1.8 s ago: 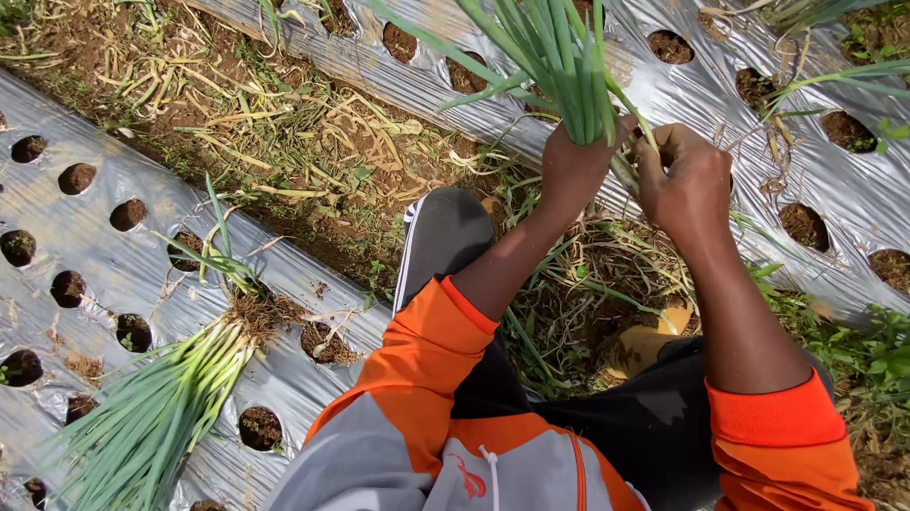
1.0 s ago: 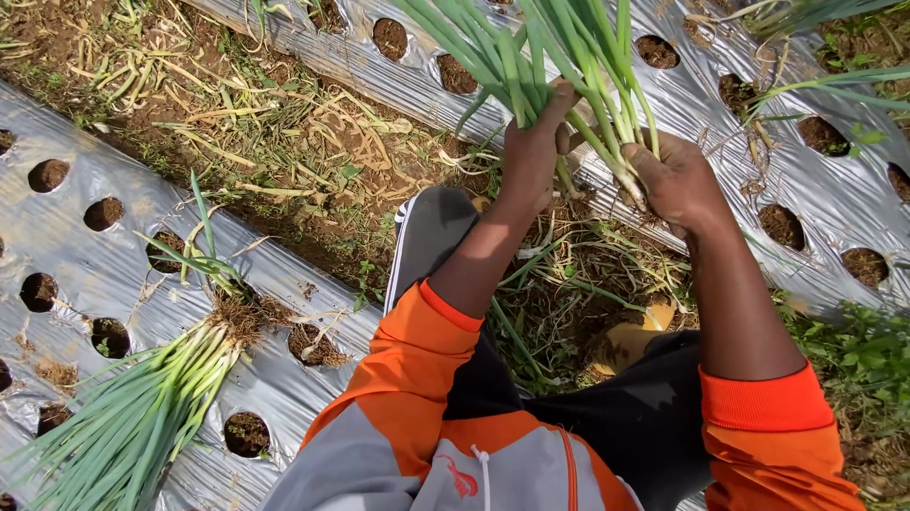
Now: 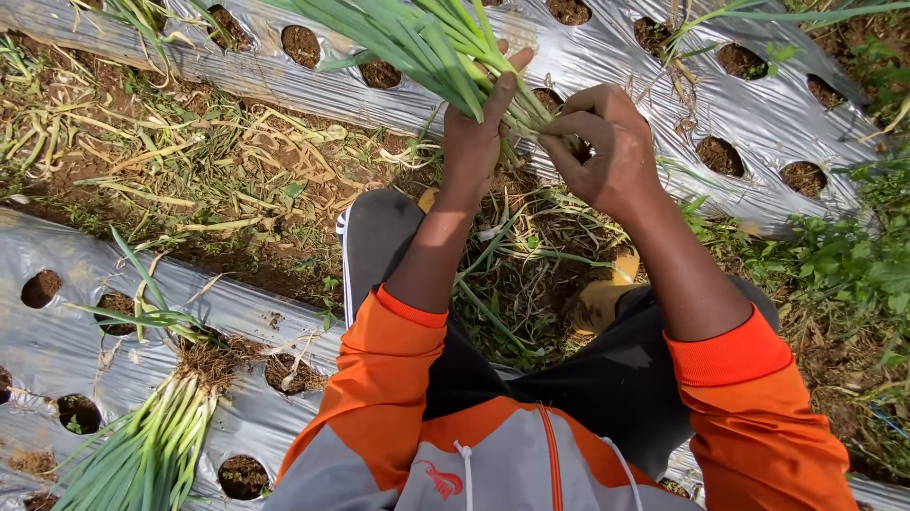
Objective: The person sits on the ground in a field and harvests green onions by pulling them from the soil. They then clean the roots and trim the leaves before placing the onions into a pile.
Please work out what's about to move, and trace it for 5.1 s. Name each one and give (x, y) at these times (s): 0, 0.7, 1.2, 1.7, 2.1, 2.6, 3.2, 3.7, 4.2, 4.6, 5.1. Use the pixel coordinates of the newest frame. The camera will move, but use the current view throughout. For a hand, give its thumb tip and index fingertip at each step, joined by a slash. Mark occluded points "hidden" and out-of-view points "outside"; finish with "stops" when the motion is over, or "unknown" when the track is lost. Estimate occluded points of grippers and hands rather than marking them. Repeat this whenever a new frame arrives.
large bunch of green onions: (469, 50) (385, 43) (531, 68) (572, 91) (572, 93) (593, 93) (594, 78) (598, 80) (563, 87) (676, 64) (588, 96)
small bunch of green onions: (434, 68) (349, 60) (483, 65) (535, 85) (538, 88) (563, 101) (524, 71) (492, 62) (381, 55) (421, 64) (530, 80)
left hand: (510, 81)/(520, 53) (435, 54)/(445, 40) (544, 117)/(549, 126) (565, 162)/(569, 153) (565, 156)/(563, 155) (572, 156)/(570, 164) (567, 100)/(554, 123) (534, 88)/(531, 96) (437, 65)/(449, 64) (477, 71)/(497, 90) (574, 119)/(517, 121)
right hand: (541, 134)/(548, 127) (606, 96)/(600, 109) (688, 52)/(688, 62) (686, 71)/(678, 57) (695, 78)/(676, 73) (714, 82)/(746, 25) (558, 151)/(574, 114) (562, 140)/(586, 95) (556, 162)/(561, 146) (656, 77)/(609, 112) (568, 143)/(556, 138)

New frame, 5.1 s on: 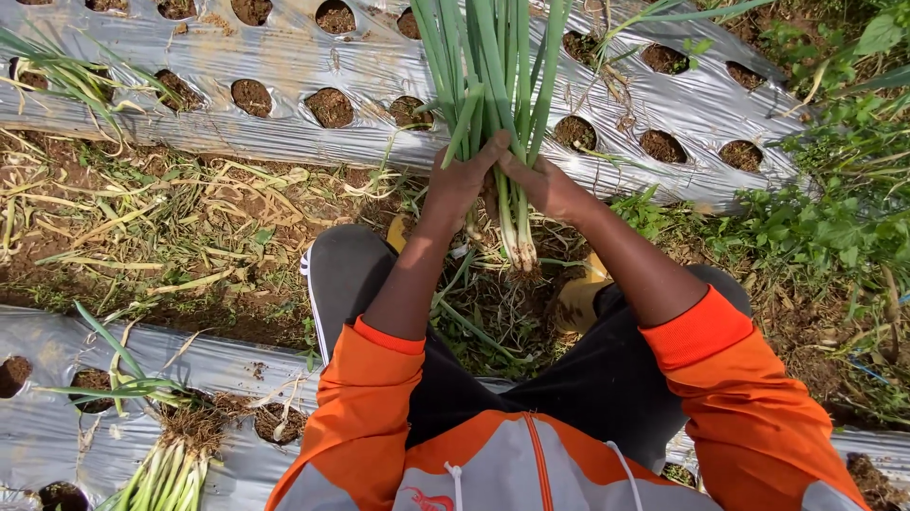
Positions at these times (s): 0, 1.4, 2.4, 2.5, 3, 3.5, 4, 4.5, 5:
large bunch of green onions: (519, 106) (514, 84) (567, 81) (604, 71) (621, 64) (592, 65) (491, 98) (496, 70) (485, 110)
small bunch of green onions: (462, 99) (488, 96) (446, 47) (408, 48) (293, 296) (327, 388) (362, 442) stops
left hand: (506, 129)/(460, 138) (452, 135)/(443, 101) (466, 85)/(455, 82) (423, 82)/(400, 88) (317, 332)/(306, 339) (330, 426)/(327, 416) (501, 195)/(450, 144) (453, 129)/(441, 107) (444, 149)/(438, 134)
right hand: (507, 152)/(499, 149) (621, 66)/(632, 24) (535, 125)/(542, 113) (566, 108)/(565, 100) (583, 91)/(588, 75) (561, 102)/(550, 102) (477, 179)/(471, 157) (573, 104)/(567, 93) (590, 100)/(588, 99)

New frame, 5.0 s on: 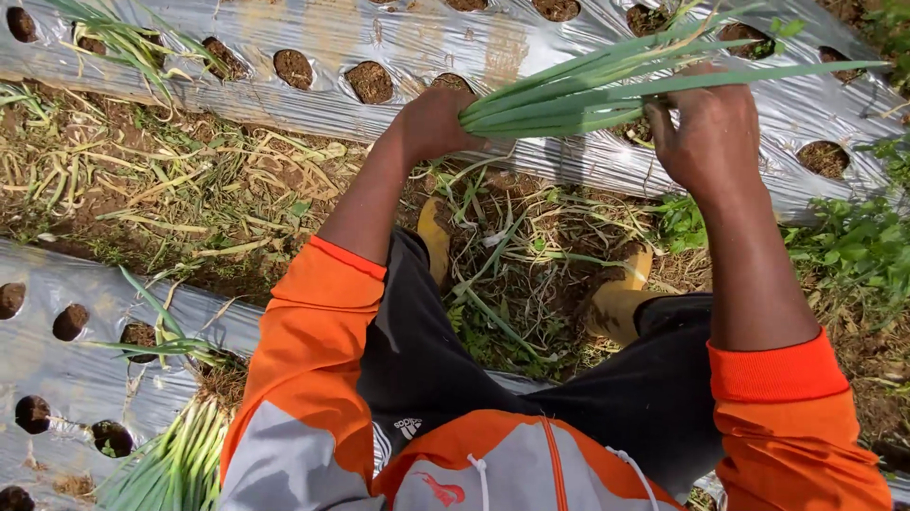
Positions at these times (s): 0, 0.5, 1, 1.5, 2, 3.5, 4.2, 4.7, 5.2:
large bunch of green onions: (533, 108) (529, 101) (522, 85) (538, 72) (515, 79) (568, 111) (494, 71) (516, 86) (528, 94)
left hand: (485, 148)/(480, 131) (487, 142)/(478, 117) (475, 131)/(470, 118) (498, 120)/(504, 101) (461, 122)/(458, 94) (504, 115)/(520, 113) (420, 84)/(443, 78) (449, 83)/(477, 68) (469, 100)/(493, 102)
right hand: (653, 106)/(652, 105) (667, 118)/(663, 115) (653, 108)/(647, 102) (704, 77)/(693, 89) (743, 63)/(758, 31) (745, 60)/(736, 70) (795, 57)/(789, 56) (650, 105)/(650, 74) (665, 124)/(663, 117)

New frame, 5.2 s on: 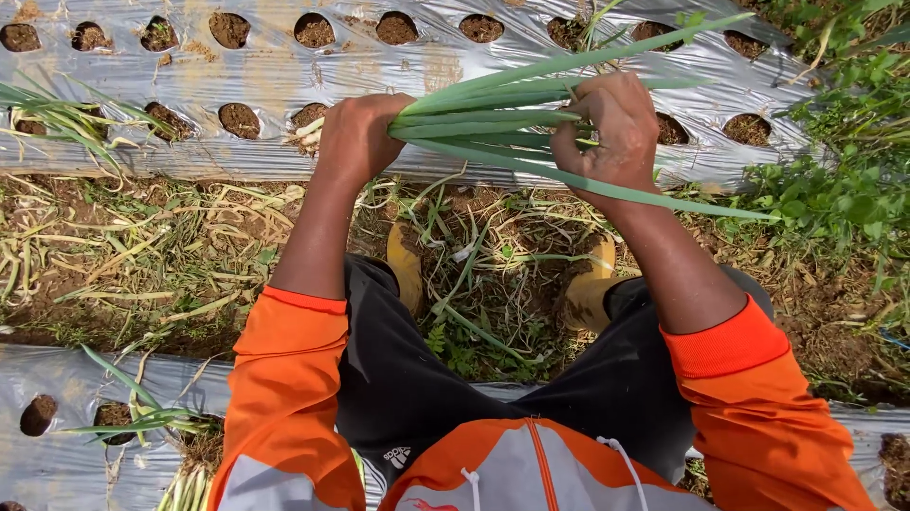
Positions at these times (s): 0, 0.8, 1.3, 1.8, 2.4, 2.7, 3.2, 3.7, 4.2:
large bunch of green onions: (455, 114) (416, 97) (423, 102) (408, 92) (430, 105) (430, 106) (373, 89) (389, 103) (389, 100)
left hand: (402, 127)/(424, 125) (339, 122)/(375, 91) (348, 117)/(386, 89) (339, 116)/(371, 91) (367, 117)/(397, 99) (368, 119)/(397, 101) (307, 123)/(335, 88) (320, 122)/(352, 89) (319, 122)/(350, 87)
right hand: (578, 121)/(573, 115) (690, 52)/(667, 65) (605, 98)/(599, 103) (759, 20)/(752, 59) (580, 115)/(567, 104) (573, 131)/(555, 122) (748, 31)/(737, 78) (651, 64)/(648, 53) (776, 19)/(752, 42)

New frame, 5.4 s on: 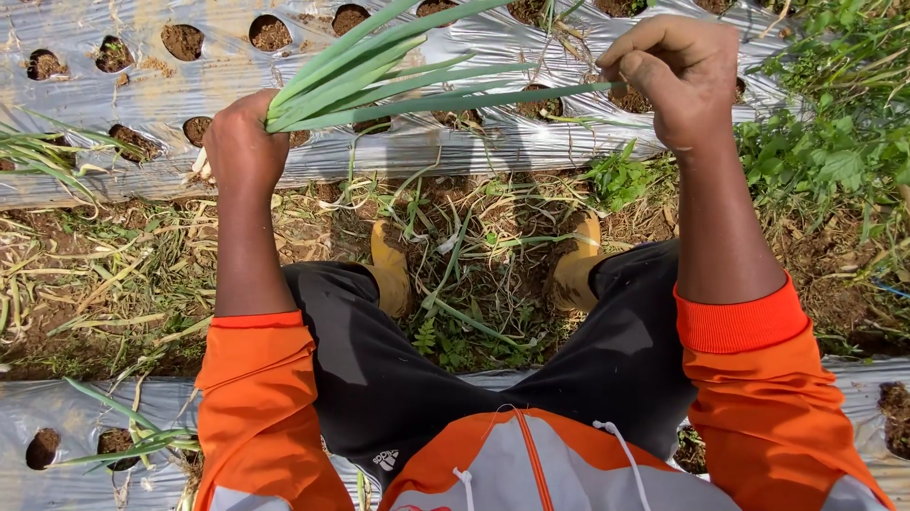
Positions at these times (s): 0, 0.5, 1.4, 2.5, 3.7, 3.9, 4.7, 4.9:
large bunch of green onions: (334, 85) (332, 85) (334, 77) (458, 93) (552, 79) (560, 65) (560, 65) (571, 62)
left hand: (268, 132)/(288, 110) (279, 132)/(292, 119) (374, 73)/(389, 98) (468, 118)/(476, 89) (479, 129)/(476, 122) (459, 118)/(464, 107) (479, 122)/(478, 111) (422, 103)/(426, 95)
right hand: (627, 57)/(607, 55) (614, 47)/(590, 37) (538, 80)/(533, 55) (471, 108)/(451, 99) (515, 73)/(497, 71) (537, 59)/(516, 57) (528, 66)/(506, 61) (557, 49)/(532, 42)

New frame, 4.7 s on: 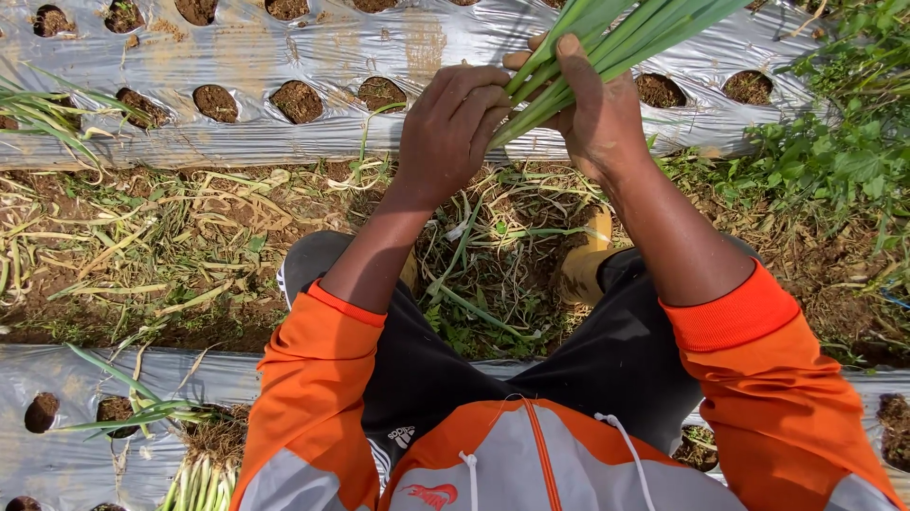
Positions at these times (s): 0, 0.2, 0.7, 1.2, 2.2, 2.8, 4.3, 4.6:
large bunch of green onions: (597, 50) (609, 46) (597, 51) (585, 55) (583, 60) (580, 65) stops
left hand: (507, 105)/(506, 94) (448, 82)/(453, 73) (497, 135)/(497, 125) (504, 122)/(495, 138) (528, 157)/(512, 168) (515, 132)/(487, 159) (506, 135)/(505, 137) (505, 137)/(508, 142)
right hand: (565, 48)/(539, 42) (597, 31)/(568, 23) (572, 36)/(556, 40) (557, 51)/(554, 39) (563, 49)/(554, 27) (551, 64)/(550, 28) (531, 79)/(535, 44) (542, 64)/(535, 53)

